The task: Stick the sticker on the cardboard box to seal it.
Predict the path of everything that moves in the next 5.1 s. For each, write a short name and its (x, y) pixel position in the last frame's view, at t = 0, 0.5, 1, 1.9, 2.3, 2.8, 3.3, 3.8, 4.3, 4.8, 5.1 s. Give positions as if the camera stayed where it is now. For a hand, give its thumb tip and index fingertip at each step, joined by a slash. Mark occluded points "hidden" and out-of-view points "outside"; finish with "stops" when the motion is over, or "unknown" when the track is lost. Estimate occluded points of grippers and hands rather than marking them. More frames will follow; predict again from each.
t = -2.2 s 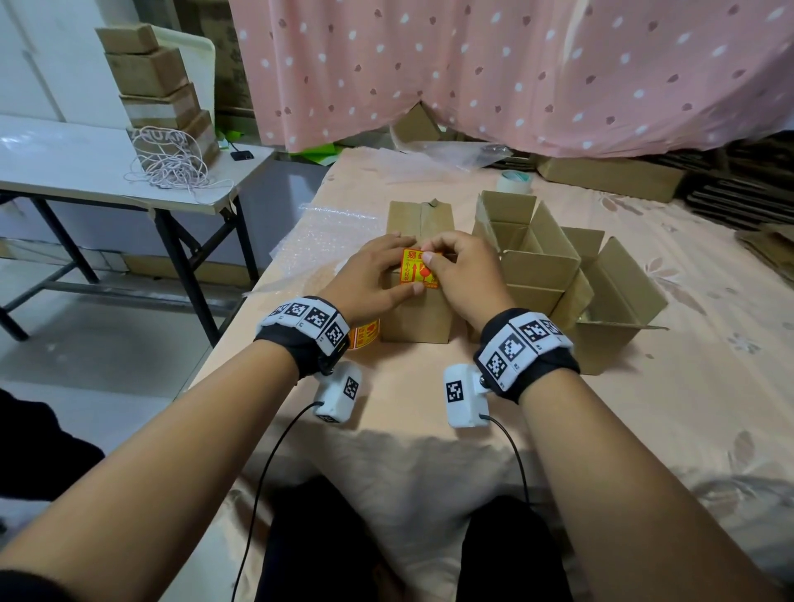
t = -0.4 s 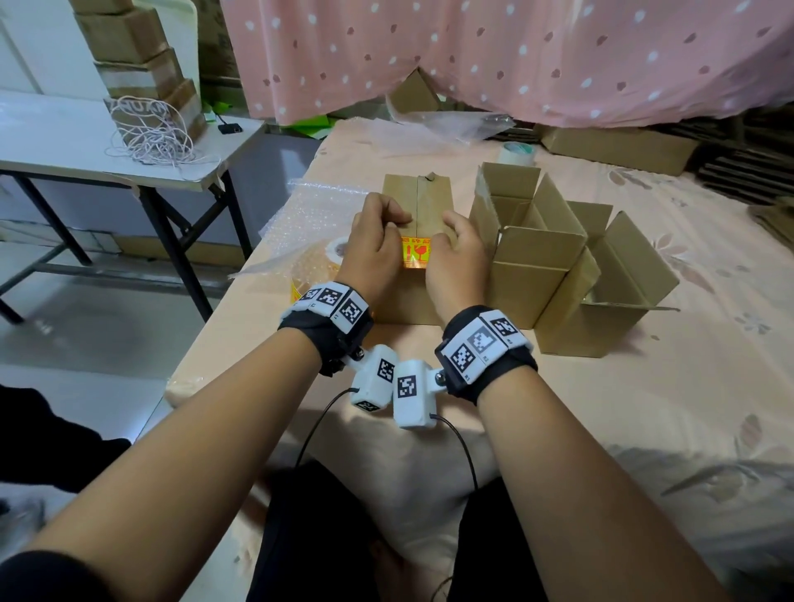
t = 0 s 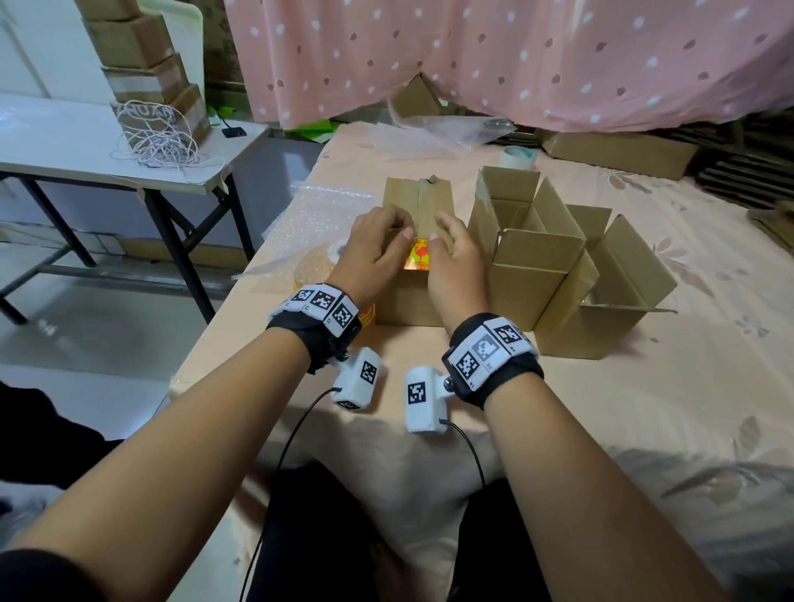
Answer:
yellow and red sticker: (418, 254) (414, 253) (415, 252) (417, 257) (419, 254) (420, 253) (418, 251) (415, 252) (409, 252) (402, 253) (402, 253)
roll of yellow stickers: (325, 266) (325, 266) (325, 266) (325, 266) (325, 266) (325, 266) (325, 266) (325, 266) (351, 286) (347, 275) (344, 252)
left hand: (408, 230)/(411, 232) (418, 258)/(414, 241) (415, 262)/(410, 238) (410, 257)/(418, 240) (408, 255)/(418, 248) (405, 249)/(411, 243) (405, 254)/(411, 245) (396, 254)/(399, 228) (374, 310)/(362, 305) (344, 276)/(341, 282) (344, 226)/(353, 224)
right hand: (437, 233)/(437, 210) (431, 235)/(411, 231) (417, 256)/(416, 233) (425, 260)/(420, 254) (424, 258)/(412, 253) (434, 256)/(425, 251) (422, 258)/(415, 245) (416, 256)/(411, 238) (414, 254)/(412, 238) (424, 251)/(415, 245) (411, 258)/(403, 249)

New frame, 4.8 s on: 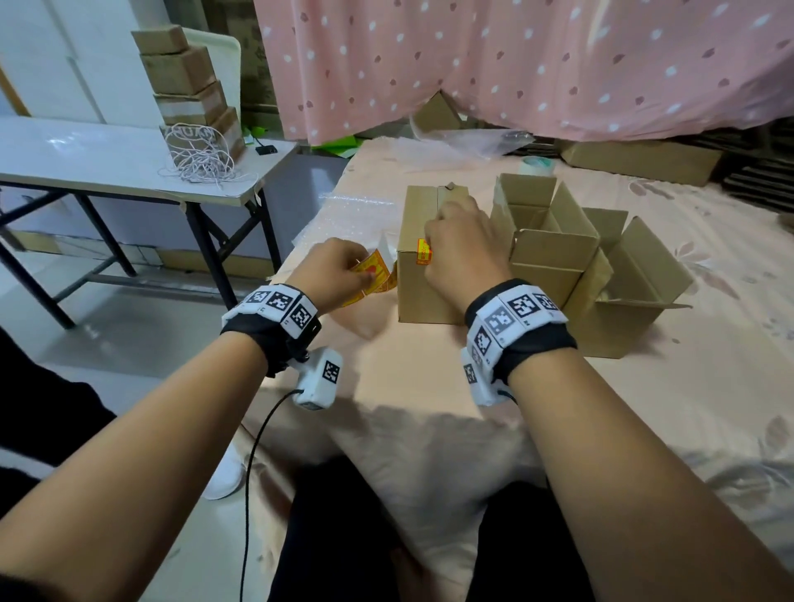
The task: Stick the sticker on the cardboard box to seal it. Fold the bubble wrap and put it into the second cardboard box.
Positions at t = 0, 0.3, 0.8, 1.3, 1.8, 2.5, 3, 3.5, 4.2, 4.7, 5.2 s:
roll of yellow stickers: (371, 276) (368, 252) (378, 250) (373, 253) (372, 255) (373, 265) (380, 255) (382, 251) (367, 276) stops
left hand: (368, 275)/(366, 281) (369, 229)/(378, 227) (392, 232)/(371, 187) (374, 256)/(388, 214) (377, 252)/(391, 213) (380, 253)/(399, 210) (375, 253)/(392, 215) (379, 254)/(392, 196) (372, 260)/(374, 226) (361, 257)/(370, 243) (357, 286)/(367, 259)
right hand: (443, 251)/(435, 246) (431, 257)/(424, 249) (392, 244)/(401, 235) (385, 238)/(403, 241) (385, 234)/(402, 241) (388, 236)/(399, 237) (394, 265)/(402, 271) (387, 252)/(392, 252) (500, 216)/(488, 222) (516, 228)/(501, 233) (469, 242)/(458, 246)

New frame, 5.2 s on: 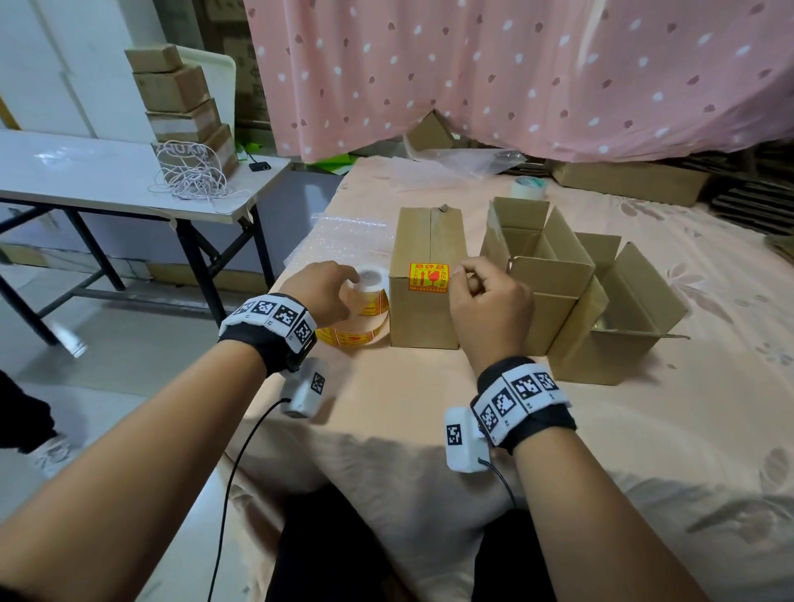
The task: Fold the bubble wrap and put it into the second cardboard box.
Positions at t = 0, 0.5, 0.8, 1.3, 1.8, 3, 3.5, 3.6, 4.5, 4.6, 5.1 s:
clear bubble wrap sheet: (344, 243) (355, 210) (330, 174) (348, 152) (371, 136) (383, 266) (417, 287) (416, 294) (423, 281) (425, 279) (438, 273)
left hand: (350, 310)/(359, 282) (319, 203)/(315, 190) (316, 137)/(301, 130) (363, 75)/(323, 90) (373, 109)/(376, 118) (349, 228)/(366, 174) (373, 227)/(382, 216) (368, 224)/(381, 216) (356, 242)/(374, 246) (360, 246)/(386, 252) (365, 251)/(384, 246)
right hand: (463, 269)/(453, 273) (454, 264)/(443, 267) (462, 259)/(450, 253) (385, 280)/(412, 221) (411, 242)/(449, 170) (459, 228)/(424, 236) (470, 255)/(467, 230) (476, 254)/(470, 225) (484, 273)/(476, 251) (484, 270)/(474, 252) (480, 265)/(473, 231)

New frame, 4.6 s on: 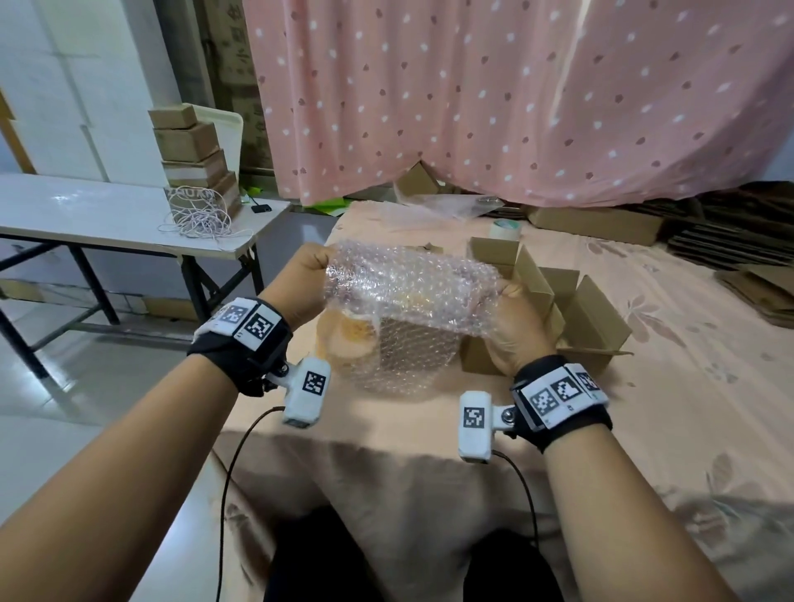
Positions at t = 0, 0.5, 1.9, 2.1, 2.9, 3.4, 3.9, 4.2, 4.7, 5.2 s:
clear bubble wrap sheet: (408, 304) (419, 299) (383, 312) (384, 305) (409, 274) (408, 273) (401, 255) (415, 228) (420, 231) (418, 242)
left hand: (354, 278)/(376, 282) (359, 282)/(374, 277) (337, 236)/(344, 225) (337, 223)/(342, 220) (364, 266)/(349, 245) (372, 274)/(374, 270) (380, 255)/(378, 253) (351, 226)/(334, 207) (371, 236)/(372, 233) (372, 243)/(366, 247)
right hand: (458, 298)/(449, 282) (452, 292)/(448, 265) (443, 287)/(438, 285) (448, 281)/(438, 292) (439, 300)/(463, 256) (446, 300)/(454, 278) (422, 261)/(420, 218) (453, 234)/(458, 225) (456, 236)/(464, 232) (450, 245)/(458, 239)

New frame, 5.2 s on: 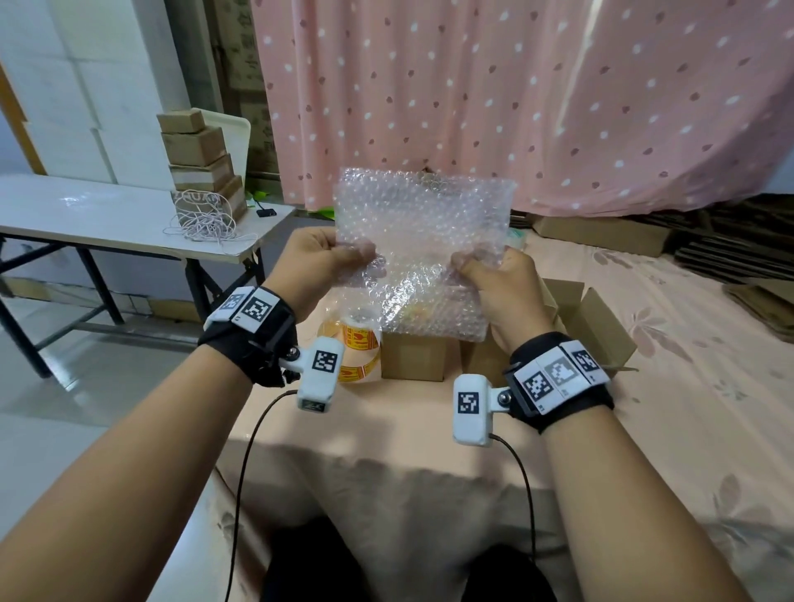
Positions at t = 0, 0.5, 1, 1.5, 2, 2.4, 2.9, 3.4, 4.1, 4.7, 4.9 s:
clear bubble wrap sheet: (421, 252) (412, 248) (417, 247) (408, 231) (398, 220) (407, 224) (395, 237) (379, 245) (379, 230) (402, 264) (402, 280)
left hand: (373, 252)/(368, 256) (374, 252)/(373, 247) (385, 240)/(376, 242) (388, 238)/(381, 215) (384, 241)/(377, 234) (412, 266)/(390, 234) (392, 248)/(390, 244) (391, 254)/(392, 239) (336, 187)/(401, 207) (412, 240)/(407, 236) (413, 239)/(402, 232)
right hand: (453, 256)/(461, 250) (452, 274)/(460, 262) (467, 270)/(471, 251) (446, 280)/(469, 217) (467, 269)/(465, 209) (432, 257)/(491, 206) (457, 289)/(435, 228) (442, 295)/(413, 242) (421, 304)/(387, 257) (414, 286)/(414, 279) (413, 304)/(414, 302)

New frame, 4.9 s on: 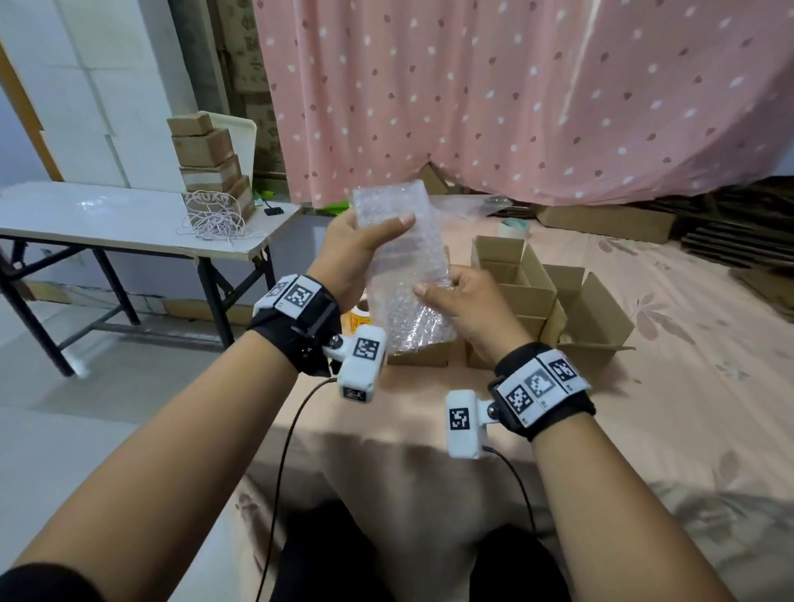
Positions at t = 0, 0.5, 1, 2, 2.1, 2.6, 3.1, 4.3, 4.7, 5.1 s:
clear bubble wrap sheet: (403, 266) (413, 273) (462, 240) (510, 243) (508, 244) (504, 274) (506, 277) (503, 291) stops
left hand: (412, 225)/(403, 220) (425, 211)/(405, 202) (459, 238)/(459, 238) (513, 243)/(485, 224) (509, 246)/(481, 228) (506, 275)/(484, 261) (511, 288)/(498, 273) (497, 308)/(494, 269) unknown
right hand: (414, 287)/(416, 286) (419, 295)/(424, 292) (470, 257)/(474, 258) (523, 238)/(539, 250) (520, 242)/(535, 253) (508, 282)/(532, 280) (512, 283)/(529, 275) (514, 292)/(518, 300) (500, 305)/(501, 289) (500, 305)/(503, 290)

